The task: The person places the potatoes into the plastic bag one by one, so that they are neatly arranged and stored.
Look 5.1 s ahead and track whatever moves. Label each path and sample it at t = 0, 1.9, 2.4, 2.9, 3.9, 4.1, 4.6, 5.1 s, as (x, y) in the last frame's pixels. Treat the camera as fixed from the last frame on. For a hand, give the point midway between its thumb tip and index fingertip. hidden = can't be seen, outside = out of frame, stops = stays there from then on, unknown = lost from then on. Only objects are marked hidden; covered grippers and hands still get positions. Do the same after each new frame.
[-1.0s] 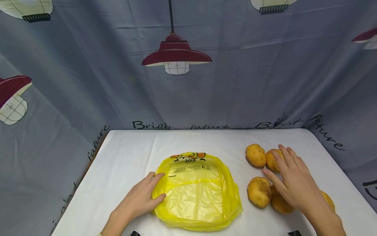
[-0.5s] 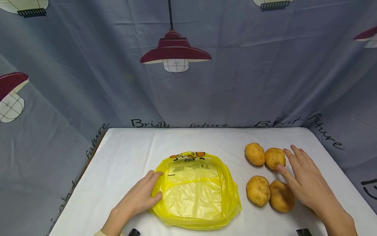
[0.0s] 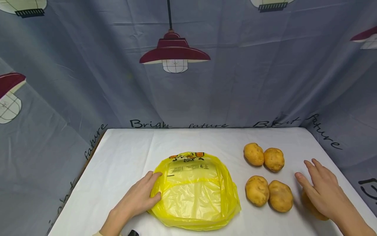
yellow potato: (314, 205) (314, 205) (314, 205) (316, 203) (322, 200) (321, 196) (317, 189) (302, 181)

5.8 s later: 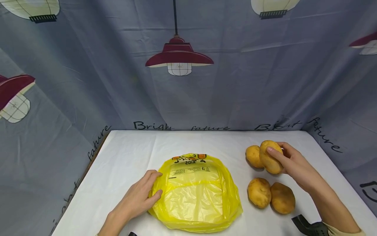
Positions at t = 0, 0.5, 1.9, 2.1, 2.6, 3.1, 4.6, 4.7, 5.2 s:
yellow potato: (272, 157) (257, 155) (221, 163) (218, 165) (209, 169) (205, 174) stops
right hand: (273, 147) (258, 146) (221, 155) (216, 157) (208, 163) (203, 169) (207, 172) stops

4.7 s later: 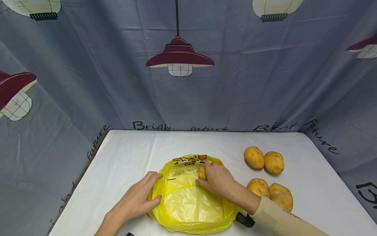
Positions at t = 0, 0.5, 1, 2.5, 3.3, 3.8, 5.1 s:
right hand: (206, 173) (205, 174) (206, 171) (228, 156) (260, 146) (270, 147) (279, 156)

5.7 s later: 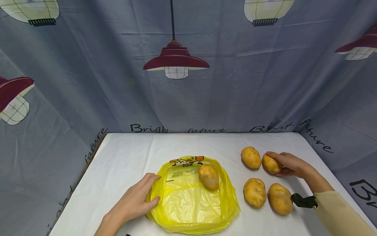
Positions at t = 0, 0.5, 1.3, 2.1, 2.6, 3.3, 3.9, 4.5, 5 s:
yellow potato: (272, 163) (276, 162) (282, 161) (278, 159) (269, 157) (253, 158) (238, 162) (226, 166) (211, 168)
right hand: (277, 157) (280, 156) (287, 155) (285, 151) (275, 148) (258, 148) (241, 154) (227, 158) (213, 160)

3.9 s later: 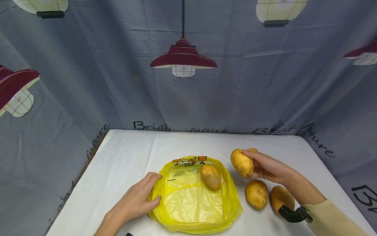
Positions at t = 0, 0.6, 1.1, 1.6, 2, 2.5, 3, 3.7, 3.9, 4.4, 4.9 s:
yellow potato: (242, 163) (230, 166) (215, 169) (206, 168) (200, 170) (193, 173) (191, 175) (189, 178) stops
right hand: (245, 155) (231, 159) (217, 160) (207, 161) (201, 164) (193, 167) (190, 171) (187, 174) stops

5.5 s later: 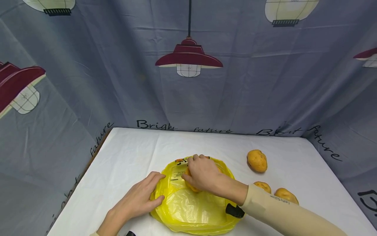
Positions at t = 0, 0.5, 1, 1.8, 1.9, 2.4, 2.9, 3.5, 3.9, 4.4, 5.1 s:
right hand: (192, 171) (188, 165) (193, 156) (228, 142) (231, 142) (243, 141) (252, 147) (259, 150) (259, 152) (259, 154) (256, 154)

